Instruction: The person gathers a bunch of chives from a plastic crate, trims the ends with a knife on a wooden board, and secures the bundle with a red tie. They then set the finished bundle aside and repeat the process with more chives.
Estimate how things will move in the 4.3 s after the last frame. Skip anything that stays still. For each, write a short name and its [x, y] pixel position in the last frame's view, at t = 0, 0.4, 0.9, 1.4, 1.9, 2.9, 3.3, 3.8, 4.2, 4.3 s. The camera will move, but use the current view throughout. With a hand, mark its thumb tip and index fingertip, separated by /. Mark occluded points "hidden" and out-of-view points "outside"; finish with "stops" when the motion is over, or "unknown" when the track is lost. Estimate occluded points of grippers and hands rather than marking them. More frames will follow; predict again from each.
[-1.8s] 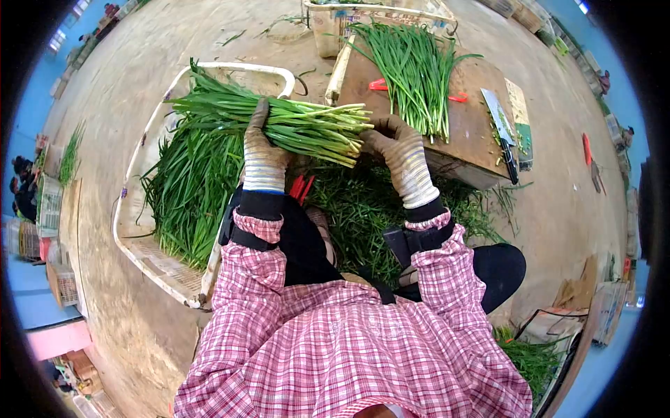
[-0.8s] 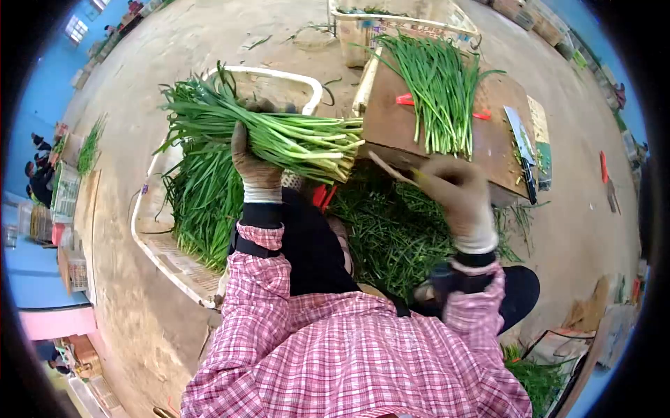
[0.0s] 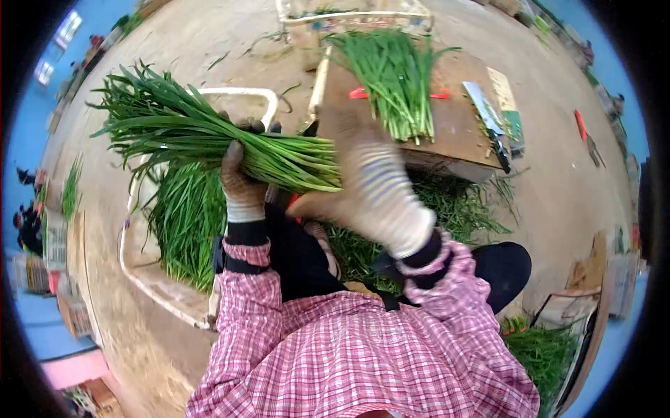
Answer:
bunch of green chives: [222, 140] [312, 68] [402, 76] [396, 65] [410, 84] hidden hidden hidden hidden hidden
left hand: [236, 143]/[228, 115] [334, 76]/[344, 71] [394, 44]/[375, 49] [429, 81]/[418, 54] [420, 72]/[415, 52] [427, 103]/[425, 79] [404, 69]/[402, 52] [414, 79]/[399, 58] [407, 89]/[406, 78] [407, 89]/[406, 78]
right hand: [315, 196]/[337, 130] [370, 150]/[387, 99] [406, 108]/[414, 106] [404, 99]/[410, 100] [438, 107]/[441, 104] [422, 29]/[433, 27] [440, 122]/[444, 117] [443, 74]/[441, 74] [417, 81]/[425, 87] [416, 88]/[426, 94]

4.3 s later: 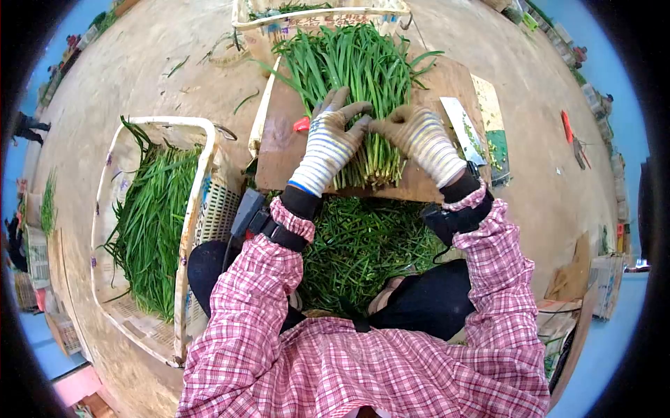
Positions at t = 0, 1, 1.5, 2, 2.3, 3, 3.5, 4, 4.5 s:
left hand: [367, 120]/[366, 103] [378, 125]/[363, 97] [376, 123]/[362, 98] [380, 124]/[381, 104] [383, 130]/[385, 106] [392, 138]/[384, 107] [391, 139]/[384, 102] [380, 119]/[372, 92] [387, 133]/[370, 90]
right hand: [377, 121]/[392, 125] [392, 123]/[393, 120] [409, 243]/[400, 230] [394, 128]/[394, 122] [424, 130]/[420, 128] [406, 180]/[405, 171] [399, 239]/[393, 222] [401, 130]/[404, 128] [393, 149]/[394, 142]

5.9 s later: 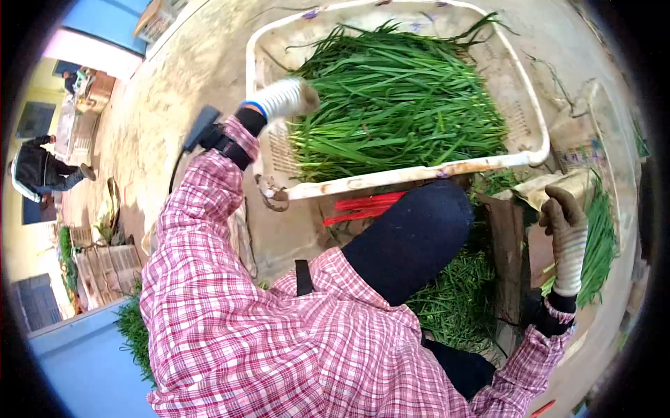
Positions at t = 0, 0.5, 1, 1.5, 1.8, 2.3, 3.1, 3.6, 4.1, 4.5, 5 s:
bunch of green chives: hidden hidden [345, 132] [359, 133] [341, 109] [371, 99] [504, 7] [542, 162] [565, 168] [564, 182] [567, 201]
left hand: [310, 102]/[314, 96] [280, 78]/[280, 67] [270, 96]/[275, 82] [269, 97]/[278, 84] [279, 109]/[277, 81] [311, 119]/[305, 114] [361, 107]/[367, 108] [541, 135]/[570, 158] [579, 197]/[579, 197] [573, 233]/[565, 212] [576, 229]/[576, 219]
right hand: [551, 199]/[548, 191] [333, 121]/[325, 117] [311, 159]/[313, 140] [311, 149]/[314, 139] [329, 125]/[323, 91] [342, 109]/[340, 76] unknown

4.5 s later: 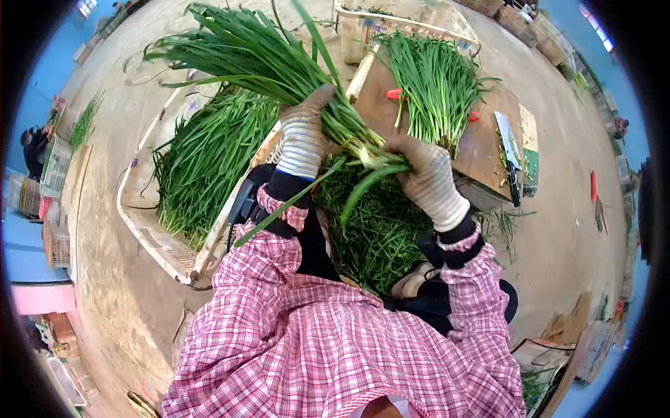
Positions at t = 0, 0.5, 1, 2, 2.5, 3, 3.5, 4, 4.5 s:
bunch of green chives: [288, 82] [294, 86] [285, 90] [282, 106] [327, 140] [315, 133] [375, 139] stops
left hand: [332, 86]/[325, 87] [322, 84]/[324, 80] [322, 92]/[326, 88] [303, 105]/[312, 98] [342, 140]/[347, 131] [345, 141]/[346, 134] [356, 150]/[366, 151] [324, 167]/[342, 185] [394, 157]/[407, 156]
right hand: [389, 161]/[382, 145] [381, 183]/[389, 144] [373, 187]/[369, 188] [408, 176]/[411, 170] [407, 176]/[409, 169] [400, 176]/[404, 160] [389, 189]/[378, 185] [403, 192]/[384, 188] [411, 206]/[408, 202]

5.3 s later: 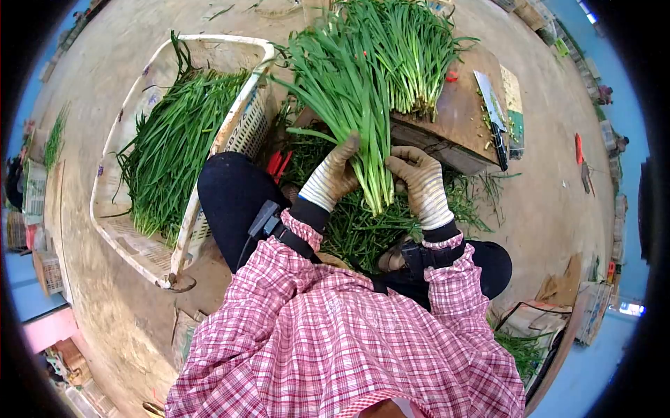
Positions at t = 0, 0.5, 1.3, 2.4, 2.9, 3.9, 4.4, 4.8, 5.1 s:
bunch of green chives: [354, 115] [350, 117] [339, 104] [333, 105] [335, 110] [327, 100] [326, 109] [326, 111] [329, 115]
left hand: [350, 131]/[371, 130] [360, 140]/[376, 135] [351, 124]/[360, 126] [354, 139]/[364, 136] [355, 138]/[372, 127] [366, 137]/[369, 130] [358, 131]/[362, 126] stops
right hand: [388, 158]/[389, 154] [385, 151]/[386, 155] [335, 128]/[342, 110] [319, 233]/[302, 217] [383, 152]/[389, 138] [366, 187]/[385, 145] [395, 174]/[398, 171] [395, 171]/[400, 155] [392, 162]/[392, 156]

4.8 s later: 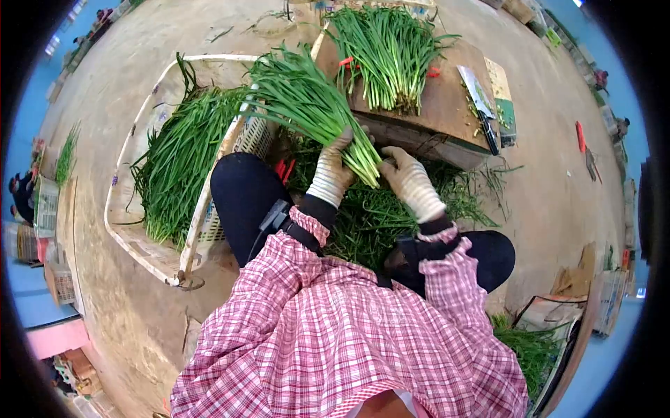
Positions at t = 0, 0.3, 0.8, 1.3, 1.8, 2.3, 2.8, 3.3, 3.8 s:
bunch of green chives: [316, 113] [318, 115] [317, 111] [311, 108] [304, 107] [314, 105] [309, 118] [277, 83] [394, 47]
left hand: [348, 128]/[354, 122] [345, 129]/[357, 123] [340, 132]/[355, 122] [347, 134]/[354, 125] [339, 126]/[342, 116] [348, 123]/[349, 119] [347, 121]/[355, 120] [310, 84]/[324, 73] [383, 19]/[364, 13]
right hand: [383, 161]/[388, 147] [380, 152]/[380, 148] [362, 147]/[367, 147] [361, 141]/[368, 132] [423, 175]/[429, 161] [361, 168]/[368, 130] [376, 161]/[391, 124] [362, 148]/[372, 130] [386, 60]/[382, 64]

